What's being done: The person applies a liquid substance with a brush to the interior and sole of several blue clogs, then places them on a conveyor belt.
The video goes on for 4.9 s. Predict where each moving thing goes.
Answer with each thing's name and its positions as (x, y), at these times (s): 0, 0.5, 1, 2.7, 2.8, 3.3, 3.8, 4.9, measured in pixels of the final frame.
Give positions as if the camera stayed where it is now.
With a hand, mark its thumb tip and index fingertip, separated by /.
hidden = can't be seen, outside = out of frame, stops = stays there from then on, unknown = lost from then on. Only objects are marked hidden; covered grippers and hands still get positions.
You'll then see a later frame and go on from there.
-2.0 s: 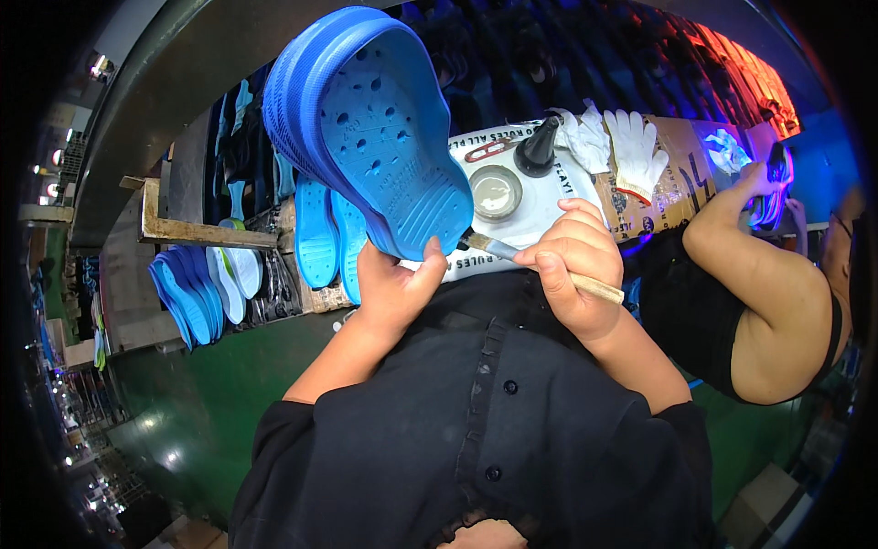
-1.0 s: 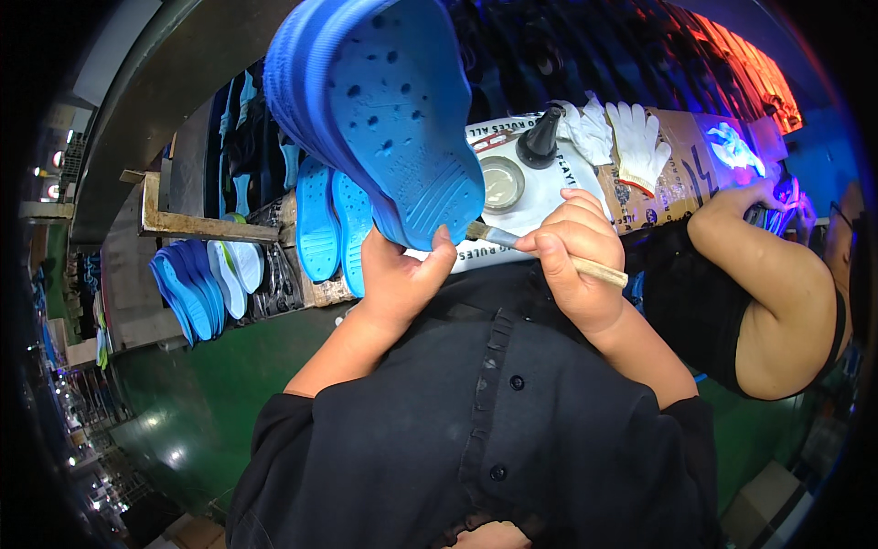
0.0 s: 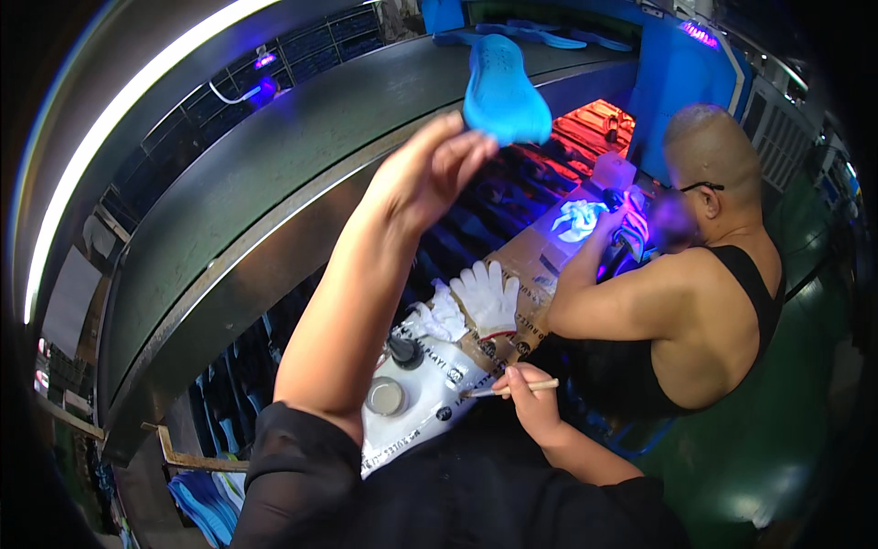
wooden-handled brush: (510, 390) (510, 388) (468, 385) (394, 424) (387, 435) (393, 435) (393, 435) (388, 441)
blue clog sole: (503, 93) (544, 50) hidden hidden hidden hidden hidden hidden
blue clog sole: (292, 454) (292, 454) (319, 446) (269, 407) (265, 408) (271, 408) stops
left hand: (459, 133)/(469, 140) (362, 403)/(357, 378) (313, 458)/(292, 443) (332, 435)/(308, 414) (333, 436)/(307, 415) (340, 440)/(315, 420) (342, 442)/(314, 421) (347, 442)/(322, 426)
right hand: (512, 370)/(502, 387) (510, 368)/(498, 385) (464, 368)/(456, 385) (388, 406)/(391, 417) (376, 427)/(383, 433) (378, 429)/(388, 433) (378, 432)/(387, 433) (374, 436)/(388, 439)

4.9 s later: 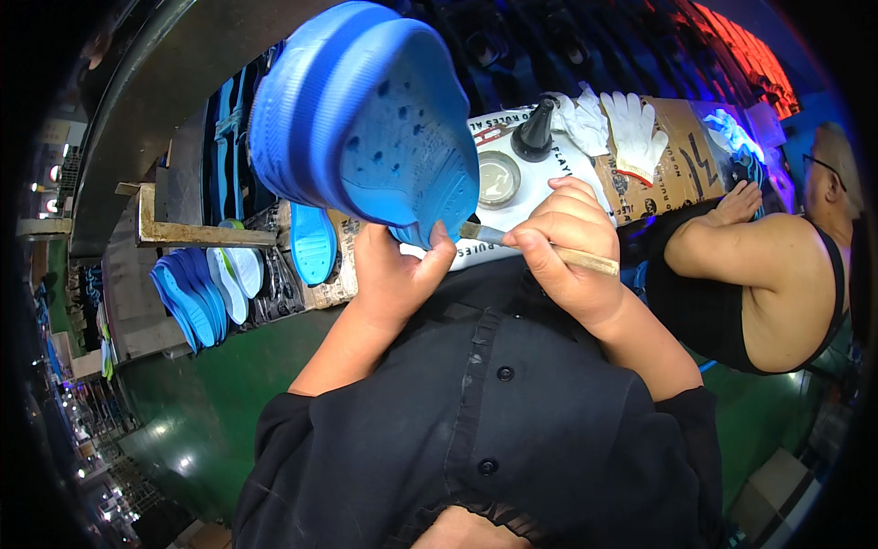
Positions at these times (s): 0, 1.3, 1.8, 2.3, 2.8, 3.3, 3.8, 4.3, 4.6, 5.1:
wooden-handled brush: (539, 248) (629, 225) (670, 245) (617, 219) (592, 219) (589, 214) (548, 242) (553, 249) (556, 243) (558, 251)
blue clog sole: (377, 137) (486, 113) hidden hidden hidden hidden hidden hidden hidden hidden
blue clog sole: (313, 236) (313, 236) (313, 236) (313, 236) (301, 216) (280, 241) (358, 142) (372, 137) stops
left hand: (439, 230)/(414, 195) (432, 251)/(425, 171) unknown
right hand: (523, 233)/(533, 244) (624, 201)/(614, 218) (675, 220)/(658, 233) (622, 198)/(603, 212) (596, 195)/(578, 212) (599, 183)/(577, 207) (535, 221)/(534, 239) (540, 227)/(543, 242) (540, 224)/(543, 238) (538, 238)/(545, 248)

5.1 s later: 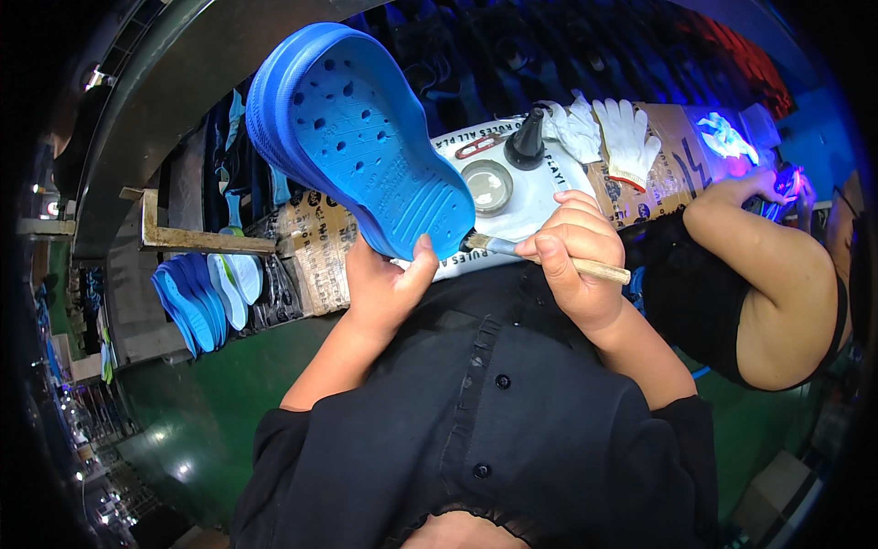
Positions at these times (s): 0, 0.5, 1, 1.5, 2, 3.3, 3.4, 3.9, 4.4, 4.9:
wooden-handled brush: (547, 257) (553, 258) (548, 259) (551, 265) (563, 261) (650, 248) (640, 240) (564, 198) (538, 199) (560, 211)
pale blue and lime clog sole: (244, 273) (244, 273) (244, 273) (244, 273) (244, 273) (244, 273) (244, 273) (241, 263) (219, 278) (235, 284)
pale blue and lime clog sole: (226, 291) (226, 291) (226, 291) (226, 291) (226, 291) (226, 291) (226, 291) (226, 291) (223, 256) (236, 257)
left hand: (425, 241)/(409, 208) (427, 239)/(414, 210) (430, 240)/(418, 211) (432, 238)/(420, 210) (434, 238)/(426, 223) (473, 170)/(473, 157) (377, 241)/(380, 233) (250, 296)/(260, 293) (240, 311)/(242, 308) (249, 320)/(249, 315)
right hand: (527, 244)/(535, 253) (544, 237)/(539, 256) (545, 238)/(541, 252) (545, 249)/(539, 260) (557, 240)/(549, 252) (670, 229)/(648, 237) (661, 220)/(640, 231) (583, 166)/(566, 188) (553, 166)/(540, 189) (577, 181)/(559, 196)

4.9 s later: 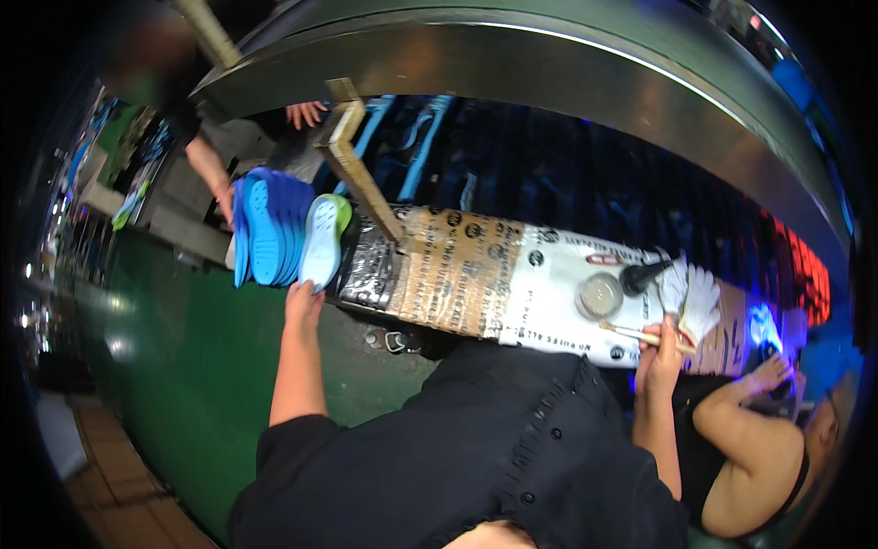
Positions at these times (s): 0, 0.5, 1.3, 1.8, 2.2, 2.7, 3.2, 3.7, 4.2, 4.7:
wooden-handled brush: (648, 338) (647, 324) (648, 311) (660, 336) (636, 349) (639, 351) (633, 355) (628, 357) (636, 354) (647, 355)
pale blue and lime clog sole: (322, 242) (424, 301) (477, 251) (540, 225) (566, 235) (569, 241) stops
pale blue and lime clog sole: (339, 220) (457, 282) (505, 284) stops
left hand: (310, 280)/(310, 276) (384, 346)/(391, 326) (464, 309)/(462, 295) (541, 289)/(533, 265) (561, 303)/(551, 275) (558, 308)/(550, 281) (558, 311)/(551, 284) (563, 305)/(554, 276) (561, 307)/(553, 279) (560, 310)/(553, 283)
right hand: (669, 322)/(652, 327) (661, 307)/(640, 315) (656, 296)/(639, 303) (684, 323)/(657, 325) (641, 335)/(626, 341) (643, 333)/(629, 343) (635, 337)/(626, 345) (627, 344)/(619, 350) (648, 337)/(627, 348) (655, 337)/(636, 348)

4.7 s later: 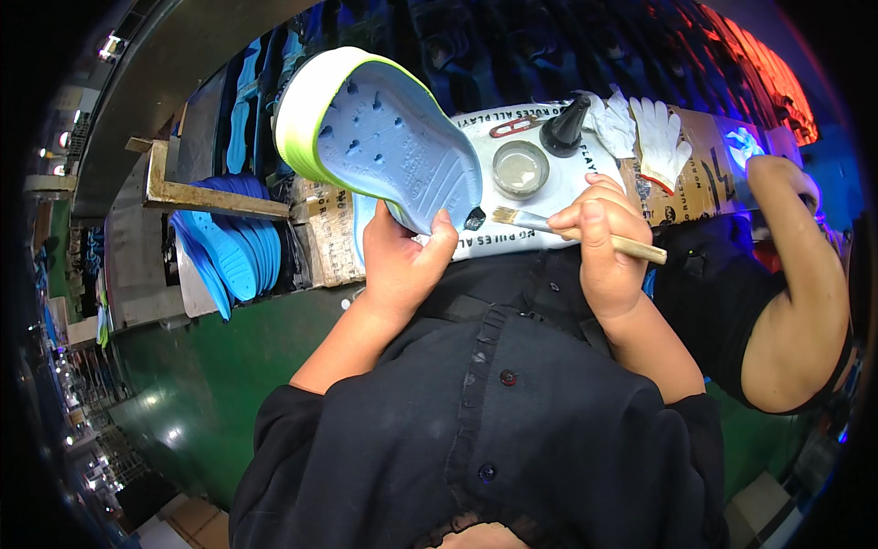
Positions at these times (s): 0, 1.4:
wooden-handled brush: (579, 233) (633, 238)
pale blue and lime clog sole: (384, 140) (563, 157)
left hand: (444, 215)/(425, 187) (532, 259)/(538, 193)
right hand: (579, 205)/(563, 227) (642, 213)/(624, 230)

